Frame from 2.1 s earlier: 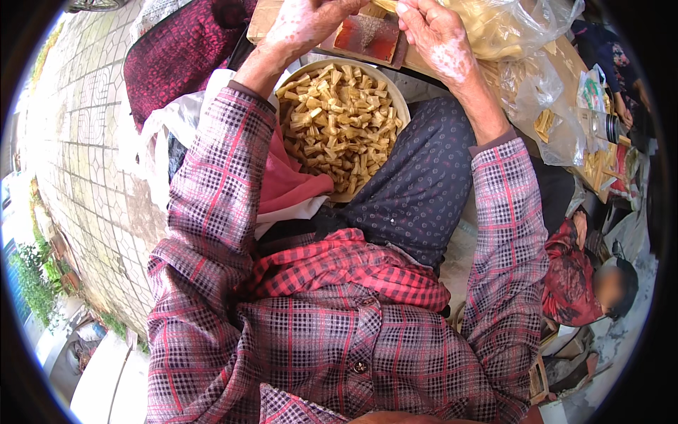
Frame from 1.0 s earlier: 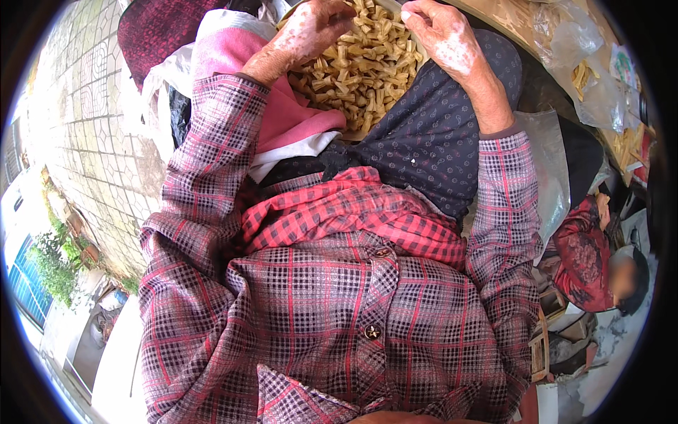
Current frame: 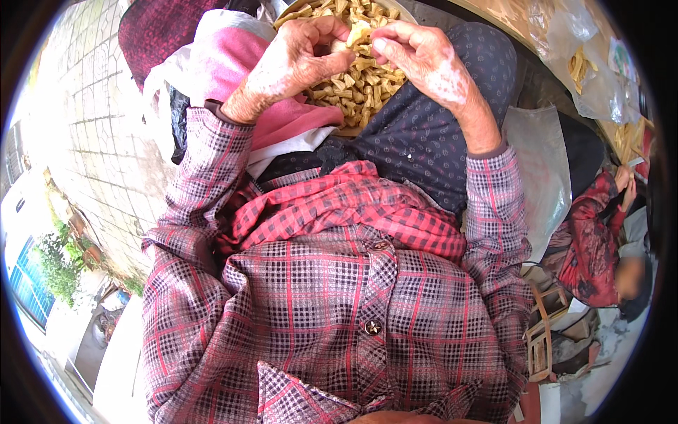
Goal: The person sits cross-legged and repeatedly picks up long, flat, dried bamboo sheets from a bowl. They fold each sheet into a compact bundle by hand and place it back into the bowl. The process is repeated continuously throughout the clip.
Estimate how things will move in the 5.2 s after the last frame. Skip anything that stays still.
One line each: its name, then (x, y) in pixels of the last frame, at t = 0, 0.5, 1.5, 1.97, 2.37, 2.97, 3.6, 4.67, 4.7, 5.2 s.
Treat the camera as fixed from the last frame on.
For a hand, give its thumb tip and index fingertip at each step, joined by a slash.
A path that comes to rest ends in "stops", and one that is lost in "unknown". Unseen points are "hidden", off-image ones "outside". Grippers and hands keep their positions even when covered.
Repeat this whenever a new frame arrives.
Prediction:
short yellow dried strip: (358, 38) (352, 59) (361, 40) (369, 62) (371, 64) (371, 34) (427, 314) hidden hidden hidden
left hand: (354, 57)/(350, 46) (361, 76)/(365, 53) (365, 55)/(357, 36) (360, 45)/(370, 33) (367, 67)/(377, 41) (356, 46)/(353, 19) (382, 308)/(371, 322) (354, 369)/(351, 365) (352, 372)/(348, 366) (377, 329)/(373, 323)
right hand: (376, 45)/(374, 39) (379, 51)/(369, 49) (372, 49)/(371, 33) (391, 42)/(383, 36) (390, 45)/(385, 44) (388, 39)/(373, 36) (384, 259)/(381, 233) (382, 330)/(396, 336) (381, 331)/(395, 338) (383, 337)/(396, 337)

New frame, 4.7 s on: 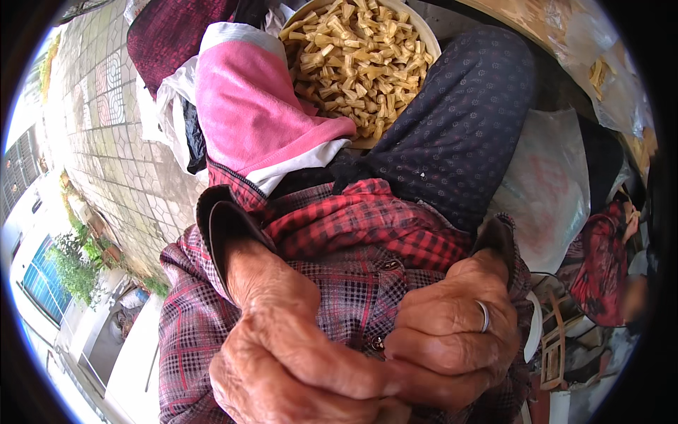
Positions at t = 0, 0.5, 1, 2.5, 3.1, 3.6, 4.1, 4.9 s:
short yellow dried strip: hidden hidden hidden (387, 124) (388, 100) (394, 104) (397, 103) hidden
left hand: (347, 397)/(345, 391) (375, 360)/(372, 354) (444, 383)/(442, 376) (387, 138)/(412, 103) (367, 77)/(411, 77) (376, 82)/(421, 84) (387, 85)/(418, 72) (368, 108)/(378, 91)
right hand: (378, 362)/(389, 372) (380, 367)/(390, 371) (373, 360)/(384, 355) (402, 154)/(422, 129) (410, 129)/(410, 106) (420, 101)/(405, 91) (413, 101)/(395, 93) (451, 73)/(439, 57)

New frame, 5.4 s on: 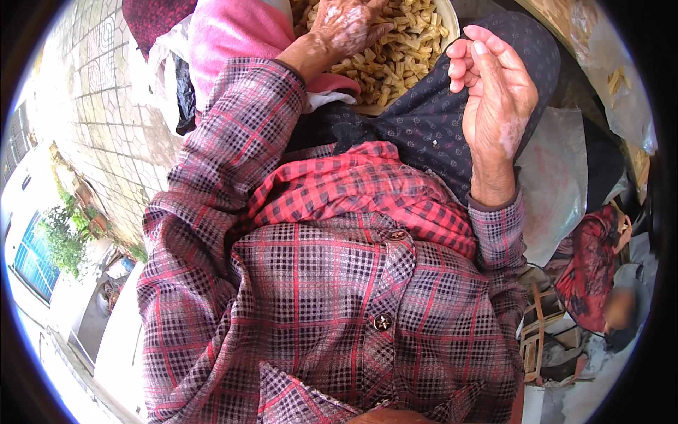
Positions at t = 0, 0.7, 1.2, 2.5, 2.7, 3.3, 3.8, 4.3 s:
long flat yellow dried strip: hidden hidden hidden hidden (238, 78) (166, 119) (272, 70) (408, 108)
left hand: (388, 22)/outside (378, 88)/(387, 62) (390, 97)/(403, 71) (251, 83)/(248, 78) (231, 78)/(228, 78) (123, 101)/(119, 90) (274, 93)/(240, 37) (307, 102)/(304, 99)
right hand: (481, 44)/(469, 32) (471, 43)/(455, 32) (462, 38)/(454, 31) (451, 43)/(446, 40) (450, 43)/(445, 39) (448, 39)/(443, 36) (439, 21)/(393, 25) (531, 40)/(467, 49)

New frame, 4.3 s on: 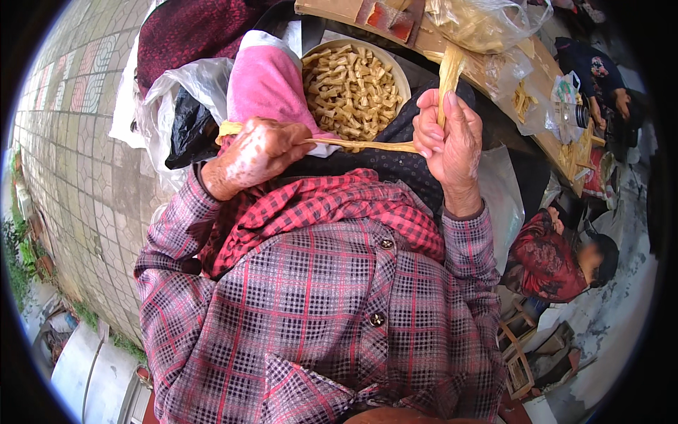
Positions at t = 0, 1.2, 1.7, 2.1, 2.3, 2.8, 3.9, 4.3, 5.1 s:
long flat yellow dried strip: (381, 146) (370, 133) (356, 155) (363, 178) (358, 178) (359, 184) (406, 104) (390, 120) (404, 134)
left hand: (303, 148)/(301, 145) (348, 131)/(356, 123) (341, 161)/(318, 156) (334, 210)/(309, 197) (341, 192)/(312, 192) (332, 193)/(297, 195) (405, 140)/(434, 114) (388, 151)/(396, 136) (384, 131)/(388, 129)
right hand: (453, 93)/(418, 105) (376, 156)/(377, 134) (354, 179)/(361, 161) (365, 214)/(369, 199) (371, 209)/(366, 185) (387, 202)/(390, 190) (404, 132)/(383, 119) (401, 152)/(377, 139) (421, 142)/(393, 143)

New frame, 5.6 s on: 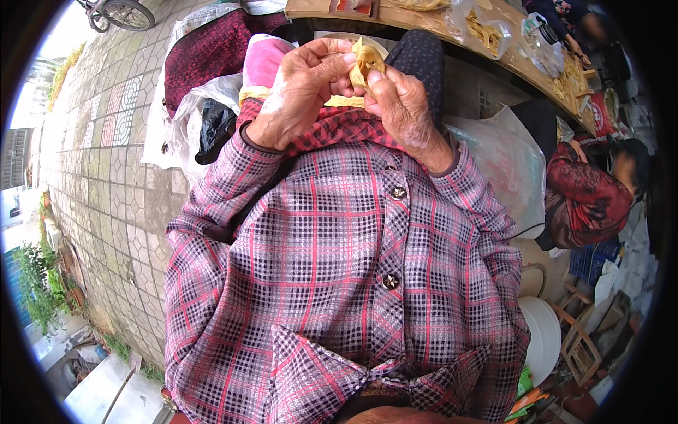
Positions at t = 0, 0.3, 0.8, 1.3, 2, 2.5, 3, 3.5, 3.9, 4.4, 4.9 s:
long flat yellow dried strip: (364, 66) (363, 66) (362, 65) (367, 76) (364, 84) (365, 107) (358, 113) (345, 106) (354, 110) (344, 105) (327, 89)
left hand: (349, 54)/(357, 51) (351, 62)/(356, 63) (357, 68)/(368, 64) (351, 66)/(362, 66) (360, 89)/(366, 98) (358, 107)/(361, 116) (321, 130)/(317, 140) (297, 147)/(294, 158) (329, 130)/(336, 105) (327, 166)/(320, 164) (283, 51)/(286, 60)
right hand: (371, 74)/(355, 83) (366, 75)/(356, 89) (365, 84)/(358, 91) (366, 99)/(369, 74) (366, 96)/(378, 84) (369, 134)/(377, 103) (383, 135)/(381, 122) (377, 142)/(370, 131) (381, 128)/(370, 118) (377, 158)/(380, 151) (354, 58)/(366, 62)

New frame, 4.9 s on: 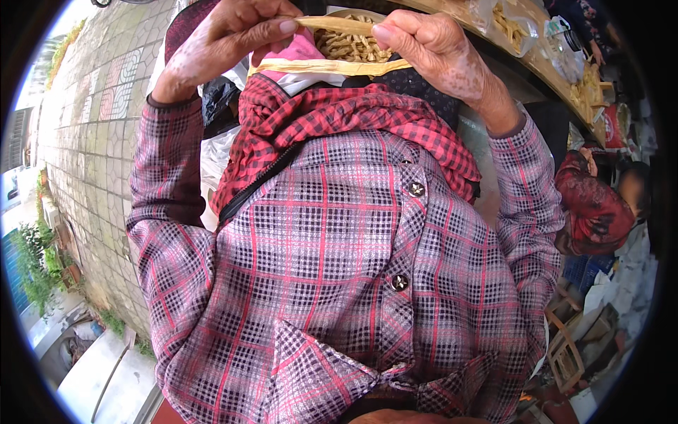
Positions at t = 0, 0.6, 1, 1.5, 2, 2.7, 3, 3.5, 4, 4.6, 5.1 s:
long flat yellow dried strip: (344, 68) (357, 51) (363, 51) (364, 51) (357, 83) (368, 108) (338, 98) (318, 99) (357, 111) stops
left hand: (298, 22)/(299, 32) outside outside outside (339, 4)/(339, 14) (358, 105)/(362, 109) (310, 93)/(310, 99) (294, 68)/(301, 60) (331, 70)/(340, 68) (348, 55)/(351, 54) (351, 49)/(361, 56)
right hand: (379, 37)/(390, 42) outside/(407, 15) outside/(411, 12) outside/(411, 6) (417, 30)/(415, 44) (381, 113)/(385, 117) (359, 119)/(364, 113) (343, 115)/(357, 117) (407, 70)/(392, 84) (413, 66)/(398, 78) (415, 64)/(399, 77)

